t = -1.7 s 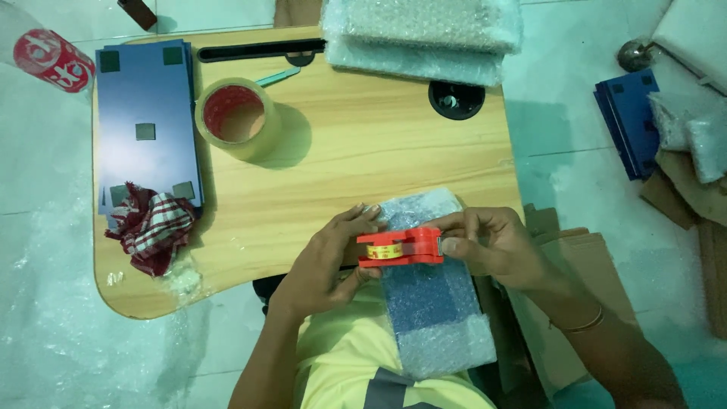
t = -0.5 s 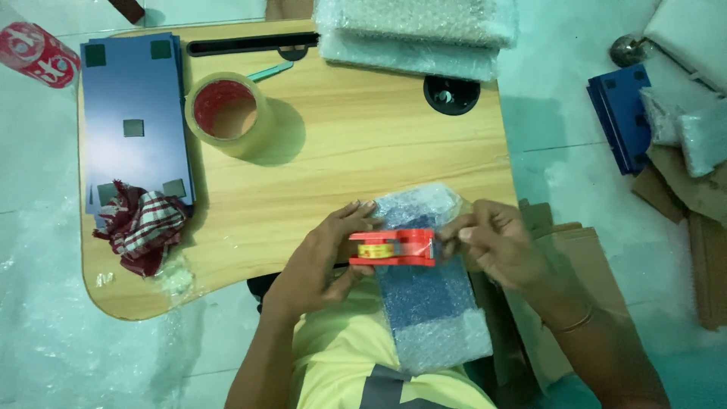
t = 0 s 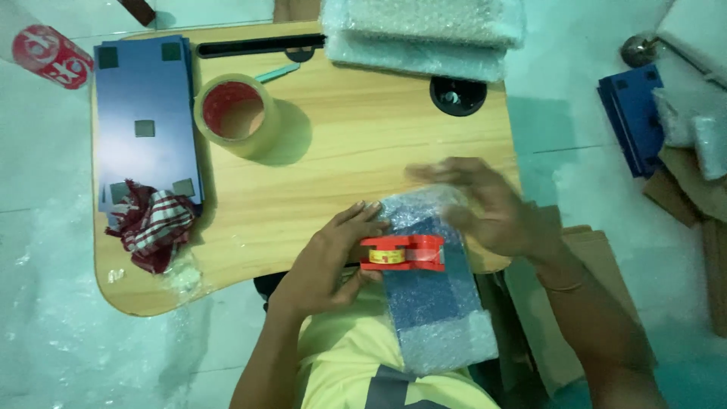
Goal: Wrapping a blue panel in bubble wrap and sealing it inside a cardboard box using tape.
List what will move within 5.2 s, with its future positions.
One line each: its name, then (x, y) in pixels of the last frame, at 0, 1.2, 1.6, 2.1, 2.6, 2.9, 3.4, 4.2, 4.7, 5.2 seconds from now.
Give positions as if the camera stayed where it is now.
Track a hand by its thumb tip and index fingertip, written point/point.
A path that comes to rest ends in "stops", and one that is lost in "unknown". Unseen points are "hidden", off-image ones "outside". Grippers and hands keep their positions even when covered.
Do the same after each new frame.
red tape dispenser: (402, 253) (300, 184) stops
left hand: (384, 282)/(379, 231) (425, 205)/(422, 196) (404, 185)/(404, 184) (352, 212)/(352, 203) (374, 220)/(377, 211) (386, 249)/(388, 237) (382, 245)/(394, 227) (402, 228)/(404, 219) (402, 228)/(405, 232) (407, 245)/(407, 250)
right hand: (440, 213)/(433, 168) (419, 242)/(424, 211) (418, 241)/(416, 202) (407, 243)/(404, 217) (401, 240)/(412, 213) (401, 240)/(407, 211) (402, 241)/(409, 216) (403, 233)/(420, 216) (406, 235)/(407, 210) (403, 240)/(400, 219)

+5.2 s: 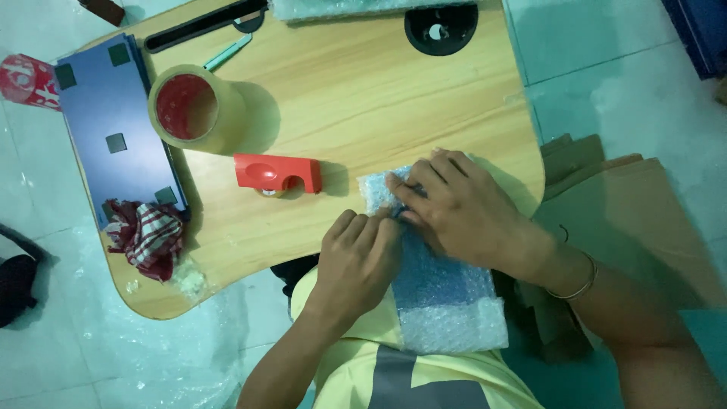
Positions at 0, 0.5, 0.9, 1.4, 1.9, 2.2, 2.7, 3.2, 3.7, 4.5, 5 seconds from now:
red tape dispenser: (277, 174) (277, 174) (277, 174) (277, 174) (277, 174) (277, 174) (277, 174) (299, 163) (317, 155) (302, 196) (302, 205)
bubble-wrapped blue panel: (438, 258) (435, 257) (432, 256) (434, 256) (428, 255) (430, 250) (428, 255) (422, 242) (411, 236) stops
left hand: (395, 227)/(398, 232) (397, 236)/(390, 249) (390, 244)/(396, 242) (378, 281)/(385, 261) (357, 272)/(376, 223) (327, 269)/(331, 250) (275, 223)/(246, 205) (295, 211)/(275, 156) (291, 183)/(291, 142) (287, 216)/(274, 180) (272, 235)/(276, 193)
right hand: (401, 215)/(398, 190) (397, 214)/(397, 187) (397, 214)/(393, 185) (406, 213)/(393, 179) (405, 214)/(387, 177) (412, 218)/(406, 175) (429, 214)/(435, 182) (424, 198)/(431, 159) (417, 197)/(414, 152) (337, 206)/(360, 207) (370, 202)/(386, 210)

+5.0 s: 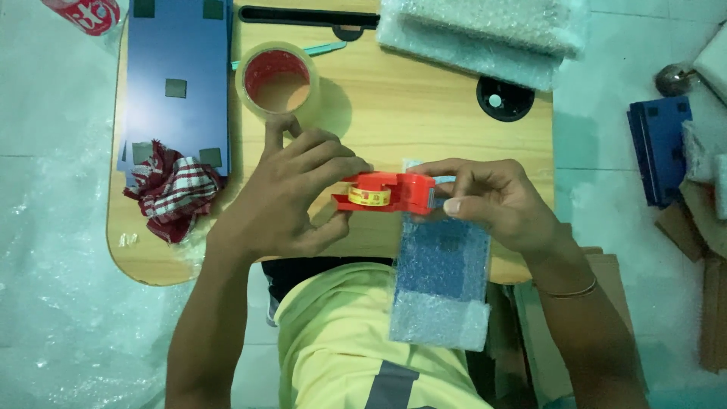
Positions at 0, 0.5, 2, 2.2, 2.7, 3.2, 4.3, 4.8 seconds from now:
red tape dispenser: (385, 193) (388, 200) (349, 186) (329, 172) (312, 157) stops
left hand: (341, 212)/(363, 174) (344, 220)/(367, 177) (322, 224)/(333, 176) (318, 209)/(310, 165) (439, 269)/(466, 252) (472, 292)/(494, 281) (494, 153)/(505, 155) (482, 207)/(485, 206)
right hand: (450, 208)/(462, 219) (444, 215)/(473, 219) (545, 217)/(499, 209) (569, 203)/(501, 213) (511, 233)/(480, 269) (509, 253)/(453, 283) (473, 208)/(490, 183) (474, 205)/(489, 184)

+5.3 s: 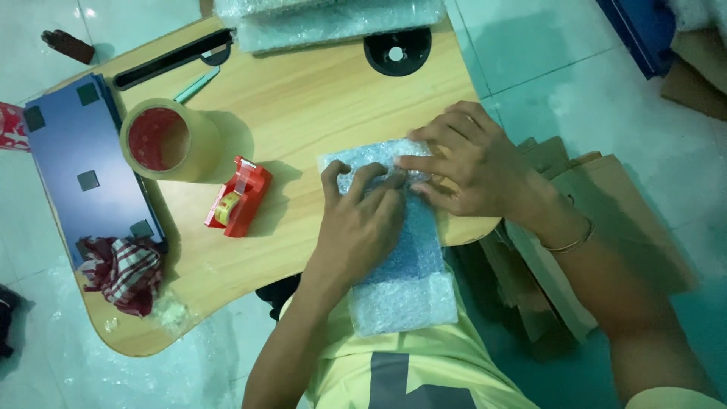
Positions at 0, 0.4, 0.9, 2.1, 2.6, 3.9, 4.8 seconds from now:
bubble-wrapped blue panel: (392, 236) (389, 237) (388, 237) (391, 210) (373, 204) (367, 200) (367, 200)
creased cardboard sheet with blue lettering: (611, 232) (611, 232) (611, 232) (611, 232) (611, 232) (577, 257) (670, 153)
left hand: (399, 195)/(400, 199) (387, 201)/(395, 203) (394, 223)/(400, 205) (323, 311)/(333, 294) (337, 289)/(293, 251) (502, 258)/(505, 250) (548, 221)/(582, 186)
right hand: (412, 181)/(401, 163) (409, 183)/(398, 163) (408, 186)/(398, 163) (434, 189)/(452, 157) (461, 187)/(480, 183) (619, 245)/(636, 231) outside

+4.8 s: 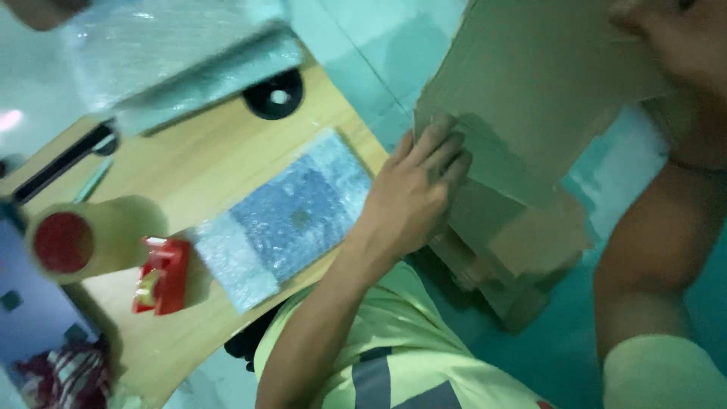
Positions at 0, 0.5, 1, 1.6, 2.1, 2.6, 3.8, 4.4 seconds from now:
bubble-wrapped blue panel: (289, 220) (289, 220) (289, 220) (312, 243) (311, 369) (171, 365) (286, 186) (299, 216)
creased cardboard sheet with blue lettering: (540, 97) (397, 87) (374, 32) outside (384, 60) (355, 126) (301, 186) (299, 232)
left hand: (451, 189)/(465, 150) (196, 129)/(215, 120) (233, 212)/(137, 115) (341, 292)/(309, 208) outside/(286, 348) outside (327, 240)/(247, 174) (338, 272)/(298, 203)
right hand: (626, 13)/outside (506, 20)/(502, 18) outside outside (465, 70)/(457, 59) (415, 161)/(449, 137) (409, 201)/(386, 179) (369, 256)/(366, 249)

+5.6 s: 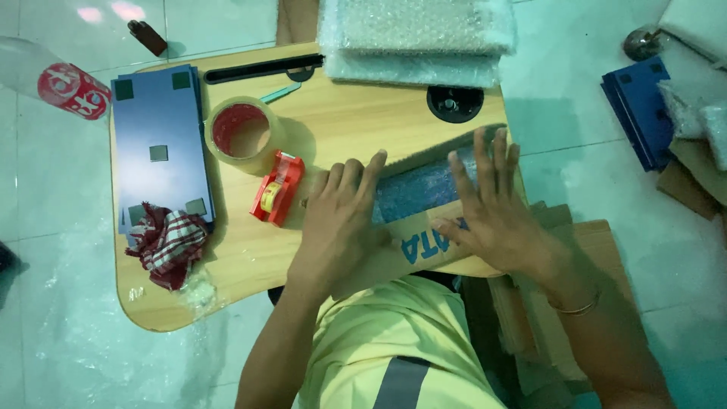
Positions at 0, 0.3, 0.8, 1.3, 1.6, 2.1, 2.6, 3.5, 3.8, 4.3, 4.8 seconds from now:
creased cardboard sheet with blue lettering: (415, 222) (417, 223) (416, 217) (415, 221) (416, 223) (415, 226) (416, 228) (407, 237) stops
roll of clear packing tape: (245, 134) (245, 134) (245, 134) (245, 134) (245, 134) (245, 134) (245, 134) (253, 122) (260, 85) (429, 100) (435, 120)
left hand: (387, 241)/(380, 152) (388, 239)/(385, 177) (393, 229)/(389, 215) (389, 223)/(386, 221) (393, 228)/(387, 224) (399, 228)/(395, 189) (391, 230)/(396, 198) (289, 143)/(279, 140) (255, 89)/(252, 93) (391, 135)/(409, 123) (396, 150)/(414, 145)
right hand: (432, 221)/(456, 156) (430, 222)/(447, 140) (431, 223)/(441, 180) (426, 227)/(444, 192) (427, 227)/(417, 184) (422, 228)/(412, 187) (395, 216)/(391, 180) (384, 217)/(380, 181) (380, 219)/(377, 181) (372, 221)/(391, 207) (467, 111)/(446, 126)

